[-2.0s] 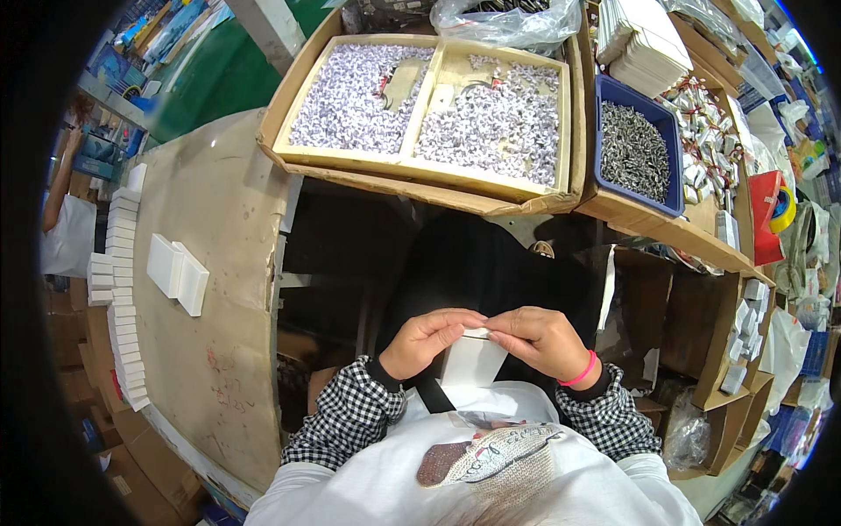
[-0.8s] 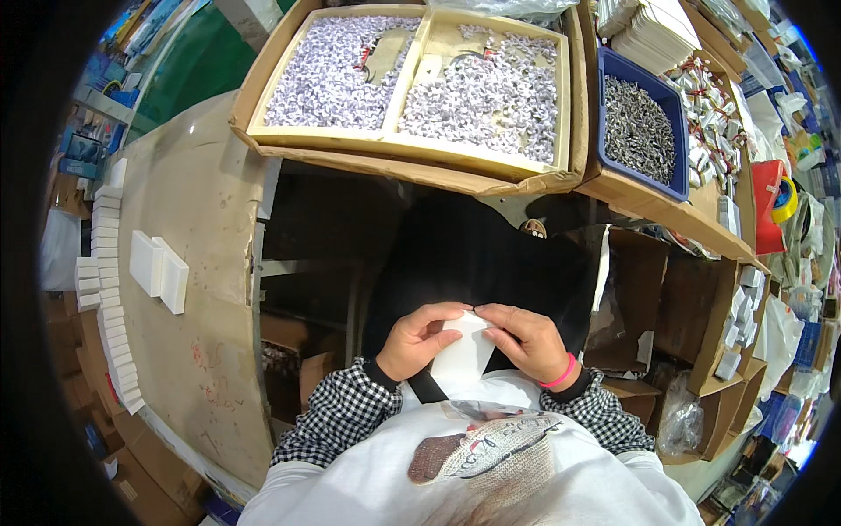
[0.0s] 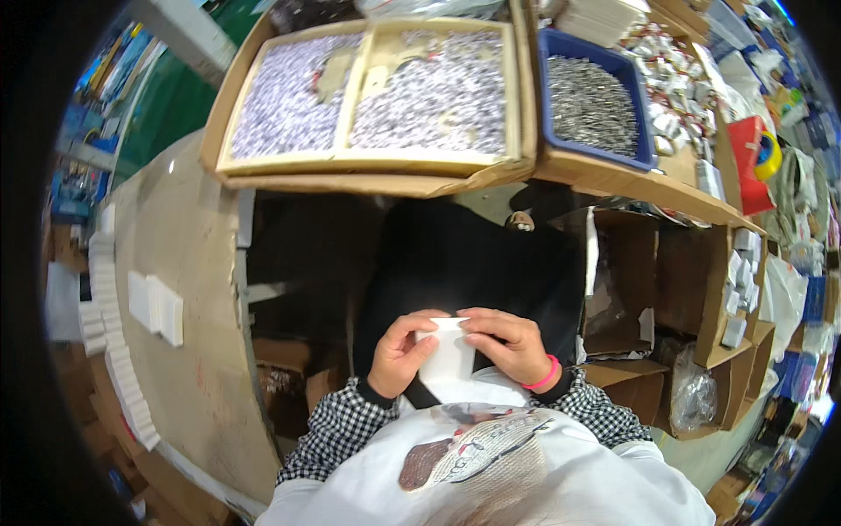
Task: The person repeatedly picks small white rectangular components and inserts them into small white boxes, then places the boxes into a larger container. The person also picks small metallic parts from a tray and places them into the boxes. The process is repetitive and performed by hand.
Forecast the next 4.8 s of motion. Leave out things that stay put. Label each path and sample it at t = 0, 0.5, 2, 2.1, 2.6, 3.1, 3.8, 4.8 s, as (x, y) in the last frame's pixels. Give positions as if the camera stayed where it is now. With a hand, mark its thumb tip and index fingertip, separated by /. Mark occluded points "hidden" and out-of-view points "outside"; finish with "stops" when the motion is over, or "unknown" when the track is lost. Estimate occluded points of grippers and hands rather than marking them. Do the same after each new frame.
small white cardboard box: (447, 352) (447, 348) (453, 341) (454, 340) (446, 348) (446, 351) (446, 343) (395, 333)
piece of clear tape: hidden hidden (754, 201) (747, 201) (644, 248) (468, 307) (453, 320) hidden
left hand: (437, 345)/(437, 329) (426, 323)/(424, 309) (431, 317)/(430, 299) (433, 319)/(432, 301) (446, 325)/(440, 311) (443, 333)/(438, 310) (443, 343)/(444, 308) (406, 317)/(376, 285)
right hand: (468, 340)/(463, 328) (550, 290)/(551, 281) (757, 212)/(751, 206) (753, 211)/(746, 204) (752, 234)/(748, 223) (482, 319)/(478, 292) (461, 323)/(463, 302) (452, 321)/(446, 296)

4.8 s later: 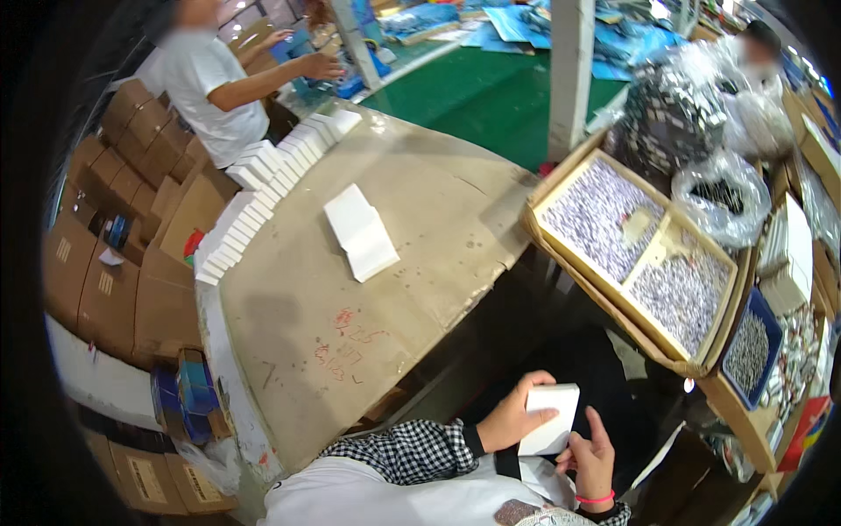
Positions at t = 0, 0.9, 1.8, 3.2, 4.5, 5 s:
small white cardboard box: (548, 418) (416, 225) stops
small white folding box: hidden hidden (800, 262) (620, 386) (628, 423) (625, 423)
left hand: (555, 413)/(553, 378) (550, 282)/(560, 271) (617, 408)/(627, 402) (628, 412)/(615, 346) (596, 468)/(634, 411) (592, 471)/(627, 407)
right hand: (574, 435)/(578, 417) (733, 405)/(734, 391) (815, 306)/(804, 316) (614, 428)/(654, 409) (633, 457)/(648, 439) (609, 452)/(653, 399)

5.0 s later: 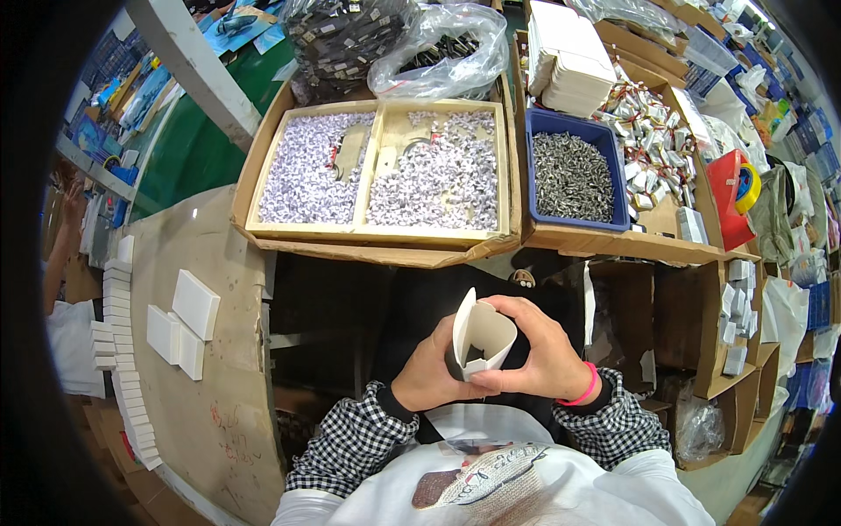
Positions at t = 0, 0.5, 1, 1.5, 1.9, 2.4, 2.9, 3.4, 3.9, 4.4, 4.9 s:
small white folding box: (481, 338) (477, 373) (475, 361) (476, 358) (481, 354) (475, 362) (480, 368) (481, 376) (451, 365) (432, 362) (442, 374)
left hand: (493, 397)/(480, 315) (450, 404)/(507, 352) (459, 392)/(486, 338) (454, 377)/(460, 346) (452, 365)/(458, 337) (454, 364)/(449, 337) (457, 374)/(455, 336) (462, 361)/(465, 351) (435, 351)/(437, 342) (410, 334)/(411, 319) (431, 360)/(435, 348)
right hand: (477, 382)/(484, 302) (503, 359)/(487, 316) (501, 370)/(497, 324) (488, 381)/(505, 329) (499, 370)/(507, 328) (495, 370)/(503, 335) (501, 373)/(509, 337) (503, 365)/(504, 350) (470, 356)/(470, 347) (446, 336)/(442, 318) (463, 357)/(459, 346)

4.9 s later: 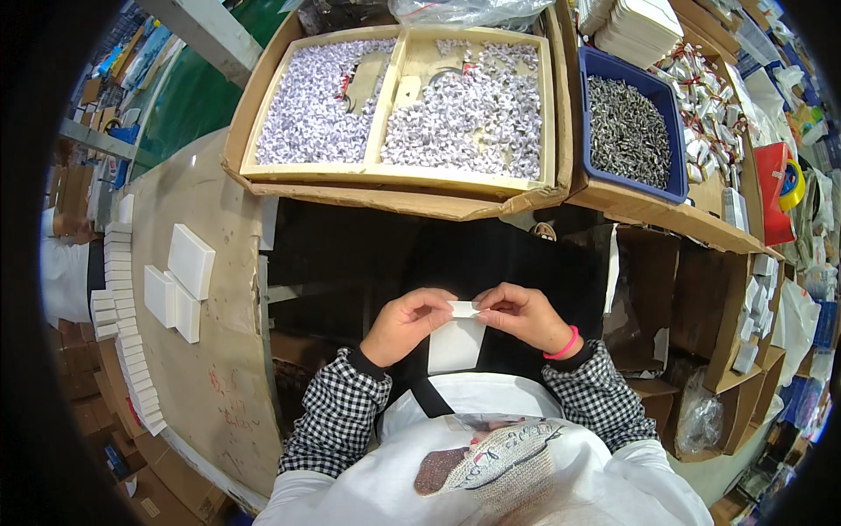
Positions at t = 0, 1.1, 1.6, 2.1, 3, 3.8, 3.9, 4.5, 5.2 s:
piece of clear tape: hidden hidden hidden hidden hidden (792, 213) (794, 212) (781, 226) (766, 234)
left hand: (447, 320)/(451, 308) (461, 342)/(465, 299) (473, 350)/(452, 287) (455, 342)/(454, 316) (433, 320)/(431, 309) (442, 313)/(439, 300) (442, 313)/(439, 301) (444, 314)/(441, 303) (443, 322)/(441, 304)
right hand: (482, 320)/(478, 307) (482, 332)/(478, 320) (475, 331)/(465, 315) (475, 336)/(472, 314) (560, 305)/(565, 293) (800, 222)/(793, 211) (801, 222)/(794, 211) (787, 241)/(782, 236) (769, 243)/(766, 240)

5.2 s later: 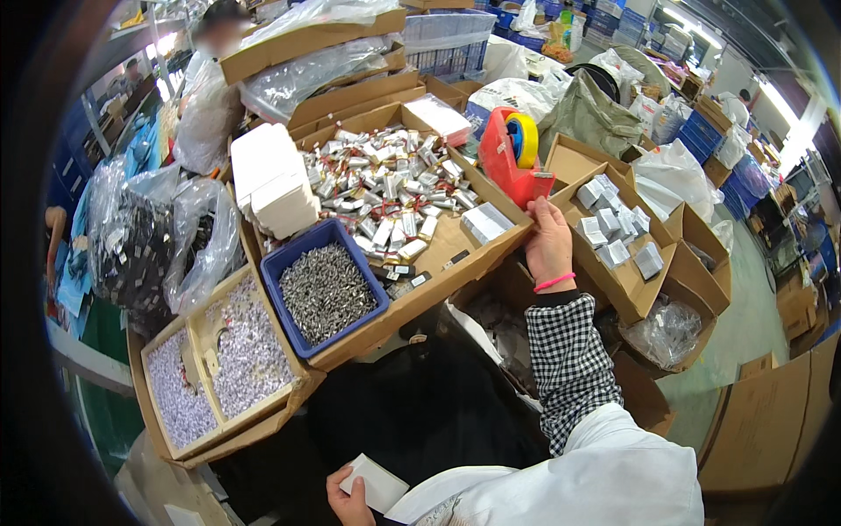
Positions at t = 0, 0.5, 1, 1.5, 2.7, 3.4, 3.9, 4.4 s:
small white folding box: (376, 484) (382, 482) (370, 482) (371, 482) (357, 470) (384, 464) (380, 461) (384, 457)
piece of clear tape: (537, 196) (452, 347) (366, 473) (365, 474) hidden hidden hidden hidden
left hand: (361, 478)/(352, 468) (379, 477)/(369, 467) (372, 482)/(349, 466) (372, 488)/(356, 466) (362, 482)/(315, 448) (411, 495)/(383, 441) (381, 486)/(388, 444) (386, 483)/(392, 444)
right hand: (547, 199)/(542, 200) (399, 441)/(389, 422) (369, 471)/(366, 453) (369, 470)/(368, 452) (369, 466)/(364, 455) (446, 276)/(441, 274) (491, 207)/(493, 198) (434, 214)/(439, 204)

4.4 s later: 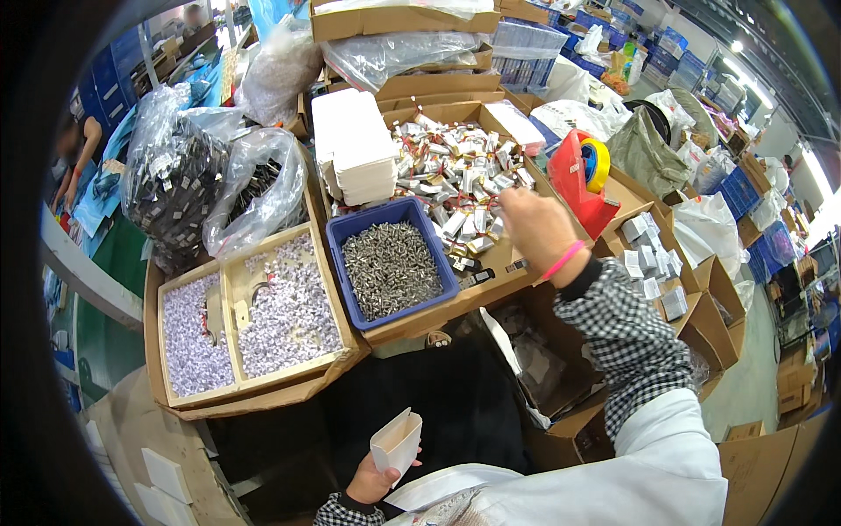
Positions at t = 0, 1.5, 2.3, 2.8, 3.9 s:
small white folding box: (397, 443) (385, 443) (398, 449) (426, 485) (401, 459)
folded paper leaflet: hidden hidden (409, 422) (421, 476) (382, 452)
small black component: (477, 277) hidden (429, 413) (452, 496) hidden
left hand: (397, 470)/(405, 432) (384, 466)/(394, 429) (355, 454)/(427, 445) (404, 474)/(442, 475) (372, 467)/(419, 448)
right hand: (504, 216)/(510, 208) (459, 256)/(455, 245) (438, 426)/(410, 420) (467, 479)/(438, 492) (411, 446)/(395, 445)

